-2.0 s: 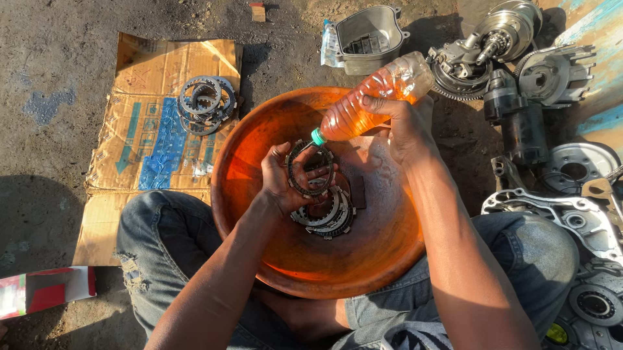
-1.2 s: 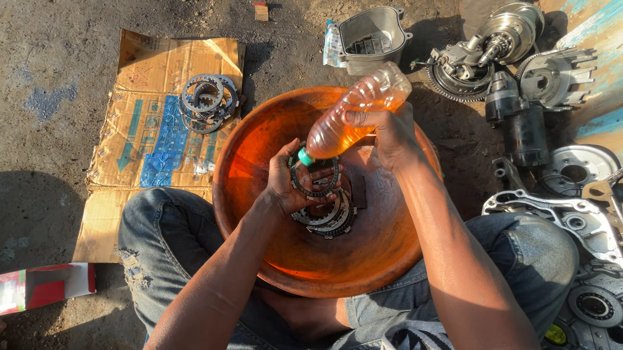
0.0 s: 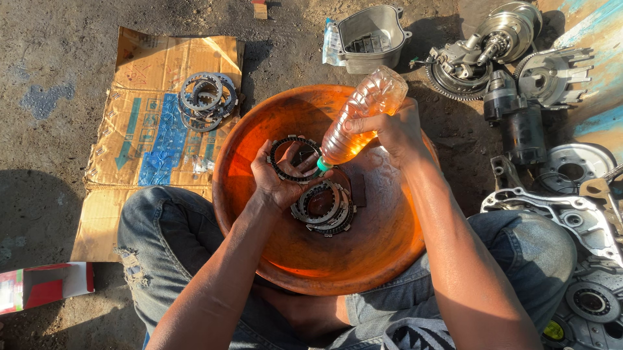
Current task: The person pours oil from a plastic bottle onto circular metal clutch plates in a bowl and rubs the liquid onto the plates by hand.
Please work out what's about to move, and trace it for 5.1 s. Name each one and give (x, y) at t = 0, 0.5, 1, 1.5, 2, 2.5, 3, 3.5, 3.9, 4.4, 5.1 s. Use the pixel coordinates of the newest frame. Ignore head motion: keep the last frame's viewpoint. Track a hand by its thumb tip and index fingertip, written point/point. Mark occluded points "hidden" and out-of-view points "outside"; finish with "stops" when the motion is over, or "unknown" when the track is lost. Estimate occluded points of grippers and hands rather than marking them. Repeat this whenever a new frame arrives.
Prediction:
plastic oil bottle with green cap: (362, 118) (370, 108) (378, 100) (375, 101) (378, 112) (389, 167) (387, 161) (386, 160) (384, 160) (380, 158) (380, 154)
black friction clutch plate: (296, 159) (301, 162) (313, 167) (319, 172) (312, 174) (304, 173) (306, 157) (309, 149) (308, 155) (205, 96) (190, 115)
left hand: (265, 143)/(302, 139) (270, 144)/(305, 144) (286, 142)/(325, 144) (298, 140)/(332, 147) (304, 145)/(322, 158) (308, 154)/(317, 154) (322, 164)/(306, 145) (328, 168)/(312, 130) (323, 180)/(307, 131) (241, 113)/(212, 89) (282, 132)/(277, 123)
right hand: (351, 125)/(354, 105) (356, 112)/(363, 92) (361, 108)/(369, 91) (361, 105)/(367, 90) (386, 88)/(378, 99) (379, 175)/(386, 165) (378, 175)/(375, 166) (381, 167)/(377, 167) (373, 167)/(353, 129) (338, 155)/(343, 132) (341, 166)/(351, 154)

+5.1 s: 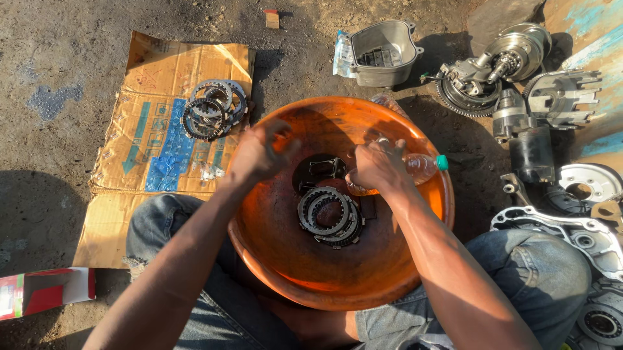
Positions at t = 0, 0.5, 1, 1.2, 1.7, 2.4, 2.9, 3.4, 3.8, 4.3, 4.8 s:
toothed steel clutch plate: (325, 212) (325, 212) (327, 222) (329, 223) (329, 221) (296, 189) (305, 196) (314, 198) (308, 186) (291, 184) (289, 183)
small scrubbing brush: (323, 167) (320, 173) (323, 174) (326, 169) (328, 169) (332, 152) (304, 180) (313, 171) (297, 194) (291, 205) (312, 194)
left hand: (295, 145)/(291, 135) (342, 246)/(334, 197) (330, 246)/(328, 214) (329, 248)/(332, 214) (331, 243)/(341, 207) (274, 157)/(301, 158) (295, 158)/(327, 159) (300, 164)/(322, 161) (286, 157)/(315, 154) (270, 159)/(298, 152) (265, 158)/(290, 147)
right hand: (352, 180)/(362, 168) (328, 177)/(321, 161) (341, 173)/(337, 174) (340, 167)/(341, 171) (338, 173)/(335, 164) (333, 153)/(339, 146) (306, 181)/(314, 182) (306, 173)/(317, 178) (299, 202)/(309, 201) (296, 214)/(302, 208) (309, 199)/(317, 200)

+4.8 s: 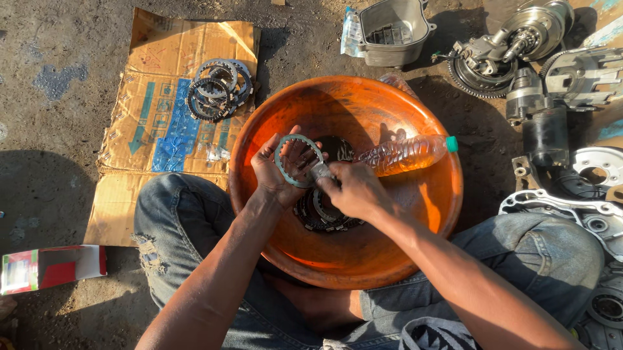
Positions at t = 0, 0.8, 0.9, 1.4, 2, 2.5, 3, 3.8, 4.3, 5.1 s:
toothed steel clutch plate: (299, 160) (317, 181) (317, 177) (315, 178) (302, 163) (311, 165) (311, 167) (311, 173) (305, 166) (307, 169)
small scrubbing brush: (321, 173) (315, 149) (328, 147) (312, 147) (336, 162) (340, 158) (333, 158) (320, 142) (332, 152) (310, 159)
left hand: (274, 136)/(299, 125) (303, 145)/(331, 149) (300, 145)/(328, 152) (299, 142)/(326, 147) (274, 138)/(303, 137) (286, 137)/(313, 136) (289, 138)/(318, 138) (285, 137)/(322, 155) (279, 137)/(306, 130) (298, 141)/(323, 143)
right hand: (318, 178)/(327, 179) (316, 152)/(325, 155) (327, 151)/(335, 165) (315, 151)/(321, 155) (341, 168)/(343, 174) (343, 157)/(351, 163) (338, 161)/(347, 168) (326, 145)/(328, 152) (340, 155)/(340, 148) (307, 164)/(319, 169)

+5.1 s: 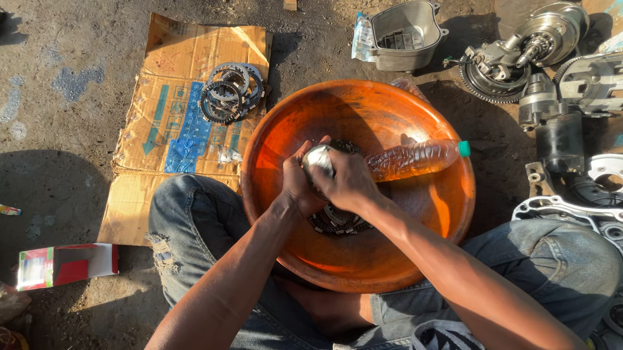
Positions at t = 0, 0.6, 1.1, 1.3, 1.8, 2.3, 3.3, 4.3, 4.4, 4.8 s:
toothed steel clutch plate: (315, 170) (318, 167) (316, 163) (310, 164) (310, 164) (313, 169) (327, 178) (315, 168) stops
small scrubbing brush: (318, 159) (321, 186) (314, 181) (335, 176) (337, 170) (341, 161) (339, 148) (357, 140) (341, 142) (337, 150)
left hand: (306, 142)/(331, 144) (299, 138)/(325, 136) (293, 136)/(324, 131) (287, 136)/(314, 132) (284, 138)/(310, 132) (292, 145)/(317, 138) (311, 151)/(336, 155) (289, 142)/(323, 137) (290, 143)/(322, 138) (295, 144)/(326, 148)
right hand: (315, 165)/(327, 169) (318, 195)/(327, 193) (317, 190)/(325, 189) (331, 186)/(340, 185) (336, 173)/(347, 175) (337, 169)/(345, 177) (333, 155)/(343, 164) (359, 145)/(367, 141) (348, 146)/(353, 146) (340, 152)/(350, 159)

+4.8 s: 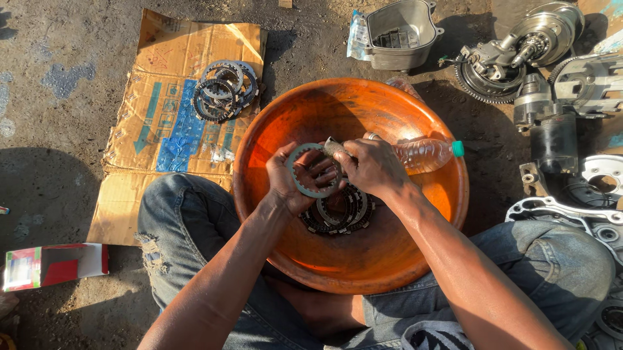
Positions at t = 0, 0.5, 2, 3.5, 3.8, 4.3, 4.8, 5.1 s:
plastic oil bottle with green cap: (418, 157) (418, 157) (393, 112) (374, 129) (380, 127) (395, 114) (410, 103) (423, 92)
toothed steel clutch plate: (314, 170) (320, 174) (323, 173) (318, 166) (313, 164) (314, 165) (326, 163) (326, 161)
small scrubbing brush: (334, 150) (348, 145) (333, 145) stops
left hand: (292, 144)/(324, 147) (299, 145)/(337, 153) (305, 143)/(337, 151) (294, 140)/(331, 145) (285, 140)/(323, 143) (286, 143)/(322, 145) (302, 138)/(326, 153) (299, 140)/(327, 160)
right hand: (337, 152)/(347, 158) (352, 149)/(360, 156) (382, 116)/(392, 101) (354, 149)/(360, 118) (359, 147)/(366, 116) (375, 128)/(385, 105) (387, 115)/(398, 88) (407, 104)/(416, 83)

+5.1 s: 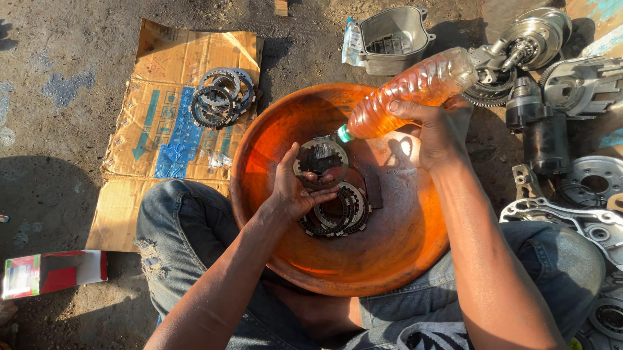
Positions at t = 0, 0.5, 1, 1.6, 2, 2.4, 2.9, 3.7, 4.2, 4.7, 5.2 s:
plastic oil bottle with green cap: (409, 94) (377, 107) (359, 122) (355, 133) (364, 128) (386, 106) (379, 107) (404, 173) (408, 182) (407, 182) (402, 170)
toothed steel clutch plate: (320, 163) (326, 161) (321, 161) (312, 157) (311, 157) (319, 159) (323, 164) (321, 163) (313, 177) (319, 174) (262, 116)
left hand: (293, 143)/(321, 163) (301, 144)/(329, 162) (296, 143)/(328, 168) (282, 144)/(325, 163) (281, 145)/(323, 162) (287, 146)/(327, 164) (296, 144)/(330, 166) (302, 163)/(305, 150) (311, 166)/(312, 160) (301, 162)/(299, 164) (231, 116)/(236, 116)
right hand: (396, 106)/(405, 86) (361, 124)/(373, 97) (339, 140)/(354, 110) (337, 153)/(349, 129) (351, 142)/(362, 122) (363, 119)/(378, 98) (362, 122)/(374, 99) (397, 179)/(399, 144) (400, 190)/(393, 172) (404, 185)/(395, 178) (396, 183)/(381, 166)

